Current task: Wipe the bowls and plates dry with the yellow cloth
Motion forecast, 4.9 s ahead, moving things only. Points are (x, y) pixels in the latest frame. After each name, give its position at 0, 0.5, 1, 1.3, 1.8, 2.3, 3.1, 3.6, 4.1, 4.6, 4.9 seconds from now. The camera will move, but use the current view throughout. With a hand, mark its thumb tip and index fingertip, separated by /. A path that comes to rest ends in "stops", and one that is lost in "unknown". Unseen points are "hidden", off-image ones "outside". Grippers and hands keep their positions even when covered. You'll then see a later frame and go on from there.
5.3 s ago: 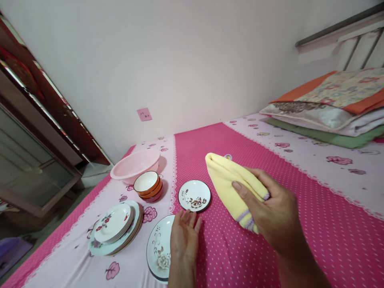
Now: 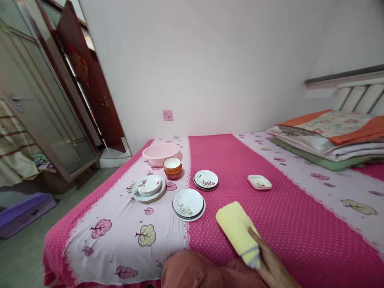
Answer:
yellow cloth with purple trim: (238, 230) (228, 216) (220, 206) (219, 205) (221, 203) (224, 202) (228, 195) (207, 173) (195, 186) (194, 192) (197, 185)
white black-rimmed plate with pale flowers: (188, 202) (188, 202) (187, 203) (188, 202) (179, 183) (190, 185) (194, 185) (196, 184) (192, 184) (198, 186) (205, 185)

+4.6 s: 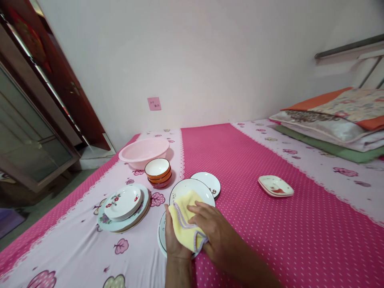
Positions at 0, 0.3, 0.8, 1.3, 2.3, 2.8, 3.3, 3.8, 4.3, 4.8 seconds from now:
yellow cloth with purple trim: (187, 220) (190, 207) (210, 204) (182, 232) (213, 205) (184, 243) (194, 199) (212, 210) (185, 238) (199, 194)
white black-rimmed plate with pale flowers: (192, 204) (204, 205) (193, 204) (197, 205) (192, 205) (197, 204) (212, 209) (193, 204) (204, 206) (215, 210)
left hand: (171, 205)/(186, 195) (180, 203)/(190, 190) (172, 203)/(184, 193) (168, 208)/(185, 198) (172, 204)/(182, 193) (175, 222)/(186, 205) (187, 207)/(194, 194) (173, 205)/(184, 193) (178, 217)/(193, 202) (190, 205)/(200, 195)
right hand: (206, 239)/(186, 224) (202, 225)/(186, 205) (221, 219)/(207, 209) (200, 243)/(183, 235) (223, 216)/(209, 210) (191, 257)/(182, 251) (206, 209)/(192, 197) (219, 222)/(208, 217) (201, 248)/(186, 241) (210, 205)/(197, 192)

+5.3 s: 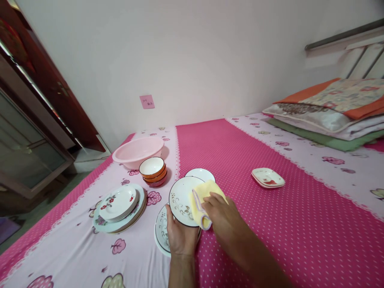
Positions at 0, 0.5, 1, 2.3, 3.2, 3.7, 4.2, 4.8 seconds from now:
yellow cloth with purple trim: (205, 201) (178, 222) (204, 187) (186, 198) (181, 216) (177, 215) (185, 204) (217, 191)
white black-rimmed plate with pale flowers: (190, 202) (199, 203) (200, 205) (210, 205) (191, 202) (186, 202) (177, 205) (188, 195)
left hand: (170, 203)/(181, 191) (173, 212)/(188, 206) (179, 201)/(190, 190) (186, 204)/(191, 190) (174, 211)/(181, 197) (162, 205)/(175, 196) (167, 199)/(175, 186) (181, 204)/(175, 193)
right hand: (210, 215)/(200, 210) (192, 235)/(176, 229) (214, 202)/(198, 190) (198, 216)/(181, 197) (199, 226)/(178, 216) (191, 221)/(177, 207) (191, 216)/(183, 199) (207, 193)/(203, 180)

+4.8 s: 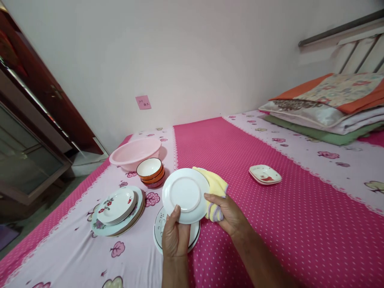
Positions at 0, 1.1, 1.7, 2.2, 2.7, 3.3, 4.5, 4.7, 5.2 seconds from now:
yellow cloth with purple trim: (214, 190) (191, 190) (201, 184) (177, 221) (177, 205) (197, 190) (202, 182) (204, 186) (187, 225)
white black-rimmed plate with pale flowers: (185, 195) (204, 207) (184, 202) (177, 205) (198, 204) (187, 202) (198, 208) (189, 203) (181, 204)
left hand: (179, 205)/(173, 194) (190, 214)/(186, 191) (158, 207)/(167, 192) (155, 212)/(173, 199) (182, 210)/(186, 195) (163, 205)/(174, 190) (176, 203)/(188, 191) (165, 205)/(176, 191) (160, 209)/(177, 200)
right hand: (204, 193)/(201, 179) (199, 209)/(185, 187) (208, 202)/(199, 179) (189, 234)/(173, 227) (183, 217)/(171, 204) (205, 209)/(194, 189) (210, 203)/(199, 182) (209, 204)/(201, 185) (201, 237)/(185, 226)

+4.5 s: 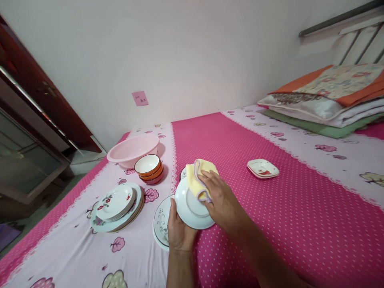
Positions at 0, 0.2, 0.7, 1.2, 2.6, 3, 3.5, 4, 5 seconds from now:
yellow cloth with purple trim: (200, 178) (202, 181) (185, 219) (178, 202) (177, 205) (203, 176) (189, 201) (178, 200) (176, 225)
white black-rimmed plate with pale flowers: (196, 202) (187, 198) (179, 200) hidden (199, 202) (197, 202) (184, 199) (198, 200) (185, 198)
left hand: (174, 198)/(186, 186) (164, 201)/(175, 187) (159, 205)/(175, 195) unknown
right hand: (208, 197)/(197, 177) (207, 199)/(199, 181) (199, 231)/(183, 221) (187, 215)/(173, 204) (183, 219)/(173, 210) (210, 196)/(200, 177) (204, 215)/(186, 206) (192, 216)/(174, 202) (190, 240)/(173, 231)

